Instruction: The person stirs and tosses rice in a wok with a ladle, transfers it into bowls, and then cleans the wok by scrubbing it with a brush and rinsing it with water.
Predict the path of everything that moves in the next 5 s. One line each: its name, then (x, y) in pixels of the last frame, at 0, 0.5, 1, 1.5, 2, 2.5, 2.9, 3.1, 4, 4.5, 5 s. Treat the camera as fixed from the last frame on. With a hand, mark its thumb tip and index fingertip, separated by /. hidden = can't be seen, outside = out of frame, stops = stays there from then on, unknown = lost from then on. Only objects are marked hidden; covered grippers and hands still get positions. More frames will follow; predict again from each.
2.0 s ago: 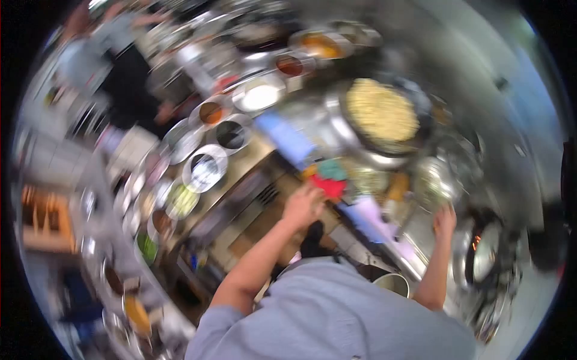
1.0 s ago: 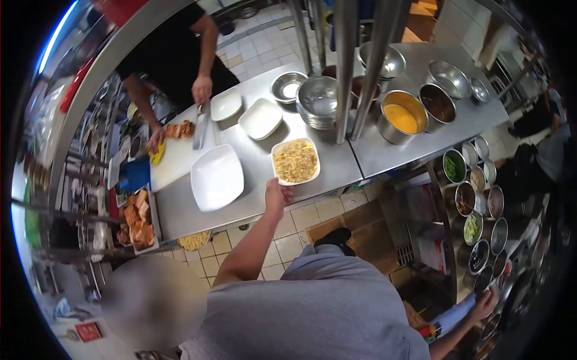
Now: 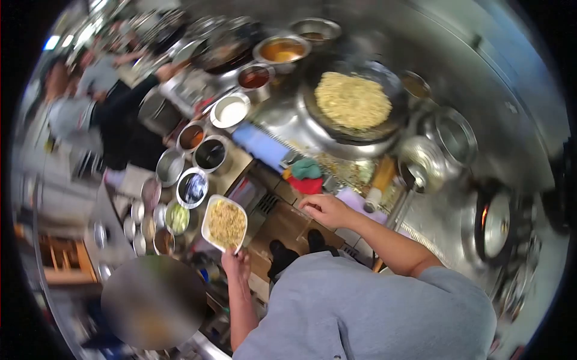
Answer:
white square bowl: (225, 223) (337, 69) (315, 79) (210, 319) outside hidden hidden hidden hidden hidden hidden
steel ladle with wooden handle: (404, 205) (404, 205) (404, 205) (404, 205) (404, 205) (404, 205) (417, 208) (429, 193) (350, 106) (376, 135) (370, 125)
red and yellow cloth: (305, 184) (305, 184) (305, 184) (305, 184) (305, 184) (305, 184) (305, 184) (305, 184) (315, 183) (334, 133) (339, 135)
green cloth: (306, 168) (306, 168) (306, 168) (306, 168) (306, 168) (306, 168) (306, 168) (319, 167) (264, 141) stops
left hand: (232, 245)/(234, 243) (320, 82)/(314, 68) (304, 104)/(305, 105) (231, 317)/(230, 316) outside/(224, 358) (280, 186)/(279, 187) (317, 173)/(319, 153) (310, 174)/(314, 153) (305, 180)/(314, 171) (322, 130)/(327, 117) (334, 129)/(329, 128)
right hand: (308, 209)/(303, 207) (401, 237)/(399, 232) (395, 223)/(392, 220) (277, 161)/(271, 161) (273, 211)/(267, 212) (409, 212)/(410, 214) (397, 241)/(407, 239) (395, 229)/(401, 225) (347, 119)/(346, 120) (372, 169)/(380, 156) (364, 153)/(370, 146)

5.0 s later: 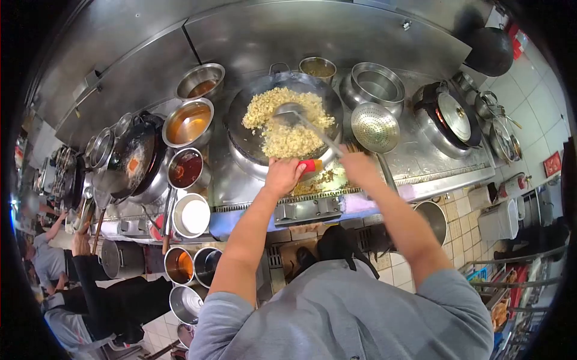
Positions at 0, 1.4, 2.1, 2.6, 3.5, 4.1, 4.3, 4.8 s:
large black wok: (283, 120) (283, 138) (284, 116) (283, 117) (284, 127) (286, 125) (285, 148) (283, 118)
steel ladle with wooden handle: (320, 135) (348, 173) (337, 124) (323, 127) (333, 157) (339, 160) (322, 149) (346, 102)
red and yellow cloth: (310, 166) (323, 185) (301, 167) (306, 170) (321, 176) (324, 176) (325, 207) (296, 168)
left hand: (304, 165)/(296, 166) (324, 172)/(310, 181) (299, 164)/(290, 166) (308, 163)/(297, 170) (326, 176)/(316, 179) (327, 171)/(314, 175) (327, 203)/(316, 205) (298, 167)/(289, 168)
right hand: (344, 164)/(341, 153) (402, 201)/(383, 182) (369, 156)/(366, 144) (347, 159)/(345, 146) (373, 183)/(359, 164) (385, 186)/(370, 168) (365, 189)/(355, 170) (389, 122)/(379, 109)

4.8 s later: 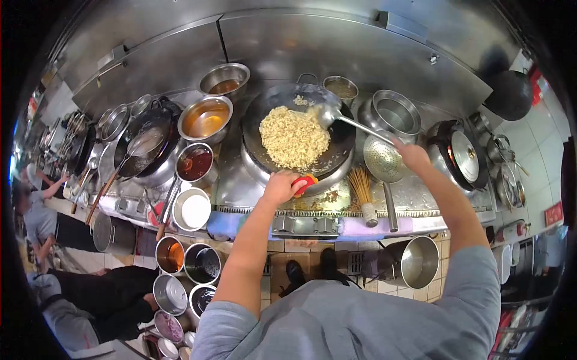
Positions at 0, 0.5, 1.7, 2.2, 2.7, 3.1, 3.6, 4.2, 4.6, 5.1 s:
large black wok: (298, 131) (298, 132) (299, 163) (300, 140) (299, 131) (298, 129) (299, 130) (298, 132) (300, 133) (302, 136)
steel ladle with wooden handle: (362, 128) (352, 123) (336, 169) (339, 176) (418, 130) (326, 168) (330, 152) (346, 156) (305, 146) (313, 158)
red and yellow cloth: (303, 184) (305, 184) (330, 231) (331, 194) (319, 185) stops
left hand: (305, 183)/(296, 182) (304, 182)/(295, 181) (333, 222)/(322, 223) (333, 198)/(322, 199) (325, 184)/(313, 184) (320, 177)/(310, 177) (320, 180)/(310, 181) (316, 183)/(308, 183) (315, 184)/(305, 183) (319, 182)/(308, 187)
right hand: (401, 154)/(393, 140) (381, 149)/(375, 134) (365, 210)/(360, 189) (373, 210)/(363, 191) (453, 224)/(447, 173) (347, 184)/(346, 178) (362, 184)/(359, 170) (357, 192)/(356, 190) (325, 174)/(325, 167) (332, 186)/(332, 176)

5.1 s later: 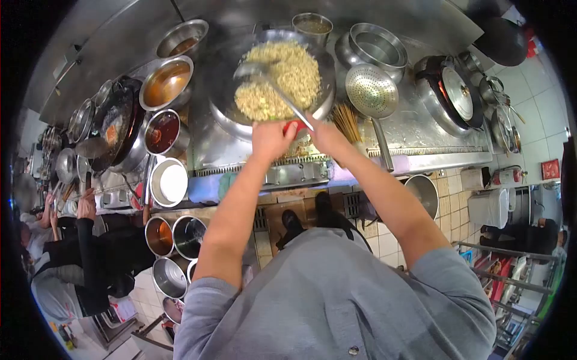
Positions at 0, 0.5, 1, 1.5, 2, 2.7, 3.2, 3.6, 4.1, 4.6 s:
large black wok: (273, 78) (273, 99) (266, 89) (273, 105) (270, 76) (270, 76) (270, 75) (270, 75) (272, 72) (269, 87)
steel ladle with wooden handle: (286, 99) (353, 145) (338, 148) (309, 117) (330, 136) (277, 102) (321, 82) (316, 103) (301, 109) (301, 110)
red and yellow cloth: (293, 129) (314, 144) (301, 150) (310, 182) (304, 162) (291, 182) stops
green cloth: (226, 184) (226, 184) (226, 184) (226, 184) (226, 184) (232, 173) (274, 130) (271, 127) (272, 126) (279, 161)
left hand: (296, 125)/(285, 133) (315, 135)/(298, 143) (308, 152)/(295, 158) (313, 168)/(301, 167) (302, 171)/(296, 165) (237, 178)/(224, 170) (262, 111)/(269, 120) (273, 118)/(274, 120) (276, 118)/(278, 121) (284, 151)/(287, 152)
right hand: (313, 127)/(311, 117) (413, 184)/(393, 159) (396, 183)/(376, 157) (353, 162)/(343, 137) (357, 179)/(359, 163) (310, 130)/(305, 119) (344, 111)/(342, 108) (345, 129)/(342, 117) (338, 154)/(337, 135) (336, 151)/(331, 131)

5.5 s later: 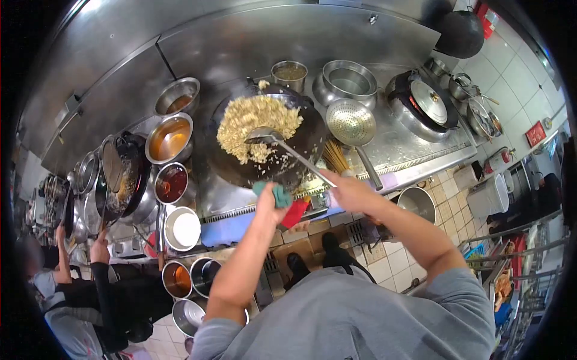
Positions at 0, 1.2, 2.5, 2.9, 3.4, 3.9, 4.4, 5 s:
large black wok: (266, 137) (273, 145) (275, 144) (303, 156) (418, 266) (435, 305) (442, 289) (445, 278)
steel ladle with wooden handle: (301, 159) (306, 191) (310, 184) (363, 234) (421, 331) outside (458, 353) (440, 335)
green cloth: (275, 193) (278, 206) (277, 211) (269, 235) (391, 291) (420, 316) (431, 300) (431, 285)
left hand: (277, 184)/(279, 187) (280, 197)/(282, 198) (276, 203)/(278, 205) (270, 218)/(271, 224) (387, 278)/(382, 286) (418, 310)/(414, 313) (428, 294)/(425, 297) (431, 280)/(428, 283)
right hand: (336, 189)/(324, 169) (348, 224)/(340, 223) (311, 201)/(311, 204) (352, 251)/(349, 250) (404, 342)/(403, 339) outside (436, 356)/(433, 359) (417, 344)/(409, 347)

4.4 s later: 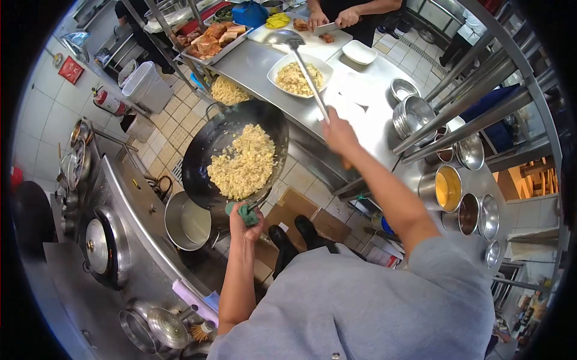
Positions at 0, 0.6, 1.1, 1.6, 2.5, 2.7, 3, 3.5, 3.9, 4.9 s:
large black wok: (236, 156) (217, 163) (187, 127) (223, 181) (273, 191) (276, 183) (287, 160) (275, 185) (253, 197) (246, 193)
steel ladle with wooden handle: (310, 83) (288, 144) (242, 132) (248, 194) (329, 221) (352, 205) (404, 134) (389, 115) (367, 126) (311, 202)
green cloth: (244, 213) (231, 231) (216, 190) (230, 226) (272, 256) (271, 257) (275, 235) (270, 257) (254, 254) (273, 255)
left hand: (243, 201)/(247, 204) (226, 214)/(230, 217) (215, 182)/(216, 181) (230, 215)/(233, 218) (274, 246)/(278, 248) (275, 245)/(281, 248) (275, 223)/(283, 227) (269, 246)/(278, 248) (253, 242)/(257, 244) (275, 249)/(272, 246)
right hand: (323, 126)/(328, 121) (309, 186)/(318, 187) (252, 169)/(256, 155) (275, 220)/(268, 221) (357, 240)/(344, 243) (384, 226)/(367, 230) (430, 164)/(415, 162) (391, 144)/(397, 133) (367, 184)/(373, 173) (322, 240)/(326, 223)

